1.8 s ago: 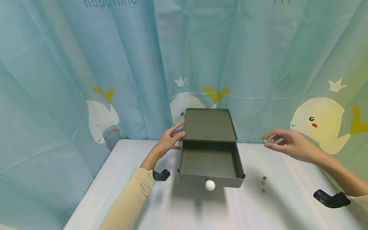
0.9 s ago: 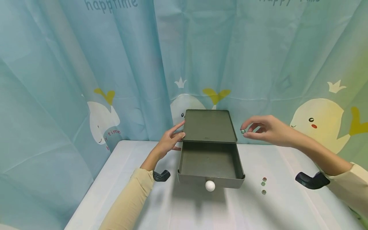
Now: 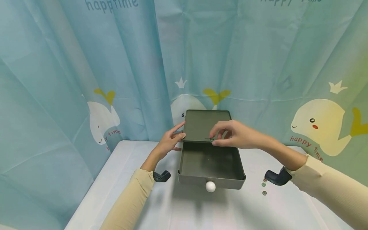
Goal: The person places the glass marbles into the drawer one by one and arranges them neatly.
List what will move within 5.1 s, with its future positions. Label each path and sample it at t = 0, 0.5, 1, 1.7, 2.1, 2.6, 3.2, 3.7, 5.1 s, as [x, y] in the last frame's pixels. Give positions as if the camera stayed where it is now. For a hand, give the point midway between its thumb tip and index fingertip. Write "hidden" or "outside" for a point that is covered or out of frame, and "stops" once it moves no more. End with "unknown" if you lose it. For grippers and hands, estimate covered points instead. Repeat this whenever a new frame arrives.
blue glass marble: [212, 140] [204, 151] [203, 161] [204, 166] [204, 167] [204, 167] [204, 169] [193, 175] [193, 175]
right hand: [212, 143] [204, 155] [203, 165] [205, 168] [204, 169] [205, 170] [205, 170] [202, 164] [218, 147]

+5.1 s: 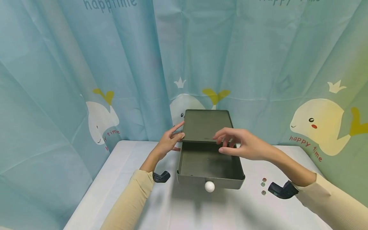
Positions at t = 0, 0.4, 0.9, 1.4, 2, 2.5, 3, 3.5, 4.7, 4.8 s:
right hand: [218, 147] [224, 144] [242, 144] [257, 149] [264, 162] [266, 174] [264, 179] [264, 181] stops

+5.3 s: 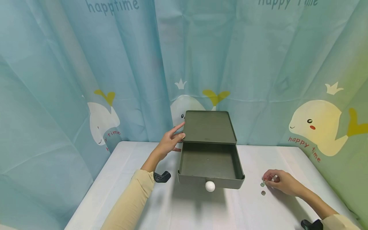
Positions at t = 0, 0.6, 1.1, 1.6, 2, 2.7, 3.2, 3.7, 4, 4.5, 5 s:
red glass marble: [265, 180] [263, 172] [260, 164] [262, 160] [264, 156] [263, 150] [261, 142] [253, 135] [244, 134] [228, 134] [213, 139]
right hand: [265, 183] [264, 174] [262, 167] [263, 163] [264, 159] [264, 153] [263, 146] [254, 139] [246, 138] [230, 138] [214, 143]

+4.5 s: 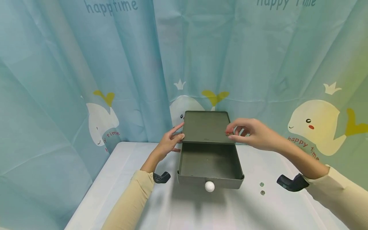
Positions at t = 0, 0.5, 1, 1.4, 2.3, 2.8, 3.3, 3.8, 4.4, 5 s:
red glass marble: [227, 134] [212, 139] [200, 152] [200, 161] [200, 169] [201, 170] [201, 170] [201, 171] [198, 176] hidden
right hand: [229, 138] [213, 144] [201, 156] [200, 165] [201, 172] [202, 173] [202, 173] [202, 173] [201, 169] [203, 157]

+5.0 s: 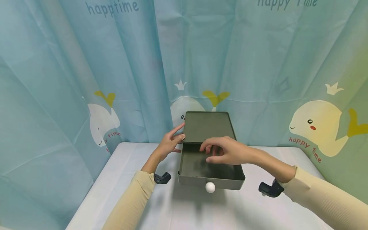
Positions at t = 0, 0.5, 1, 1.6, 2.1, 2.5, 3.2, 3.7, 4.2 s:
right hand: [204, 157] [214, 153] [231, 152] [253, 154] [260, 161] [261, 168] [264, 176] [262, 180] [261, 185]

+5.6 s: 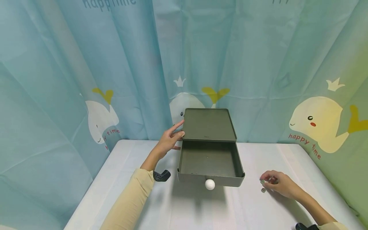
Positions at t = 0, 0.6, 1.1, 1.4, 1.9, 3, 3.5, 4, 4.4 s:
green glass marble: [262, 181] [262, 181] [263, 173] [265, 168] [266, 154] [266, 135] [258, 134] [242, 135] [229, 136]
right hand: [262, 184] [262, 183] [264, 176] [265, 170] [266, 157] [266, 139] [259, 138] [242, 138] [229, 140]

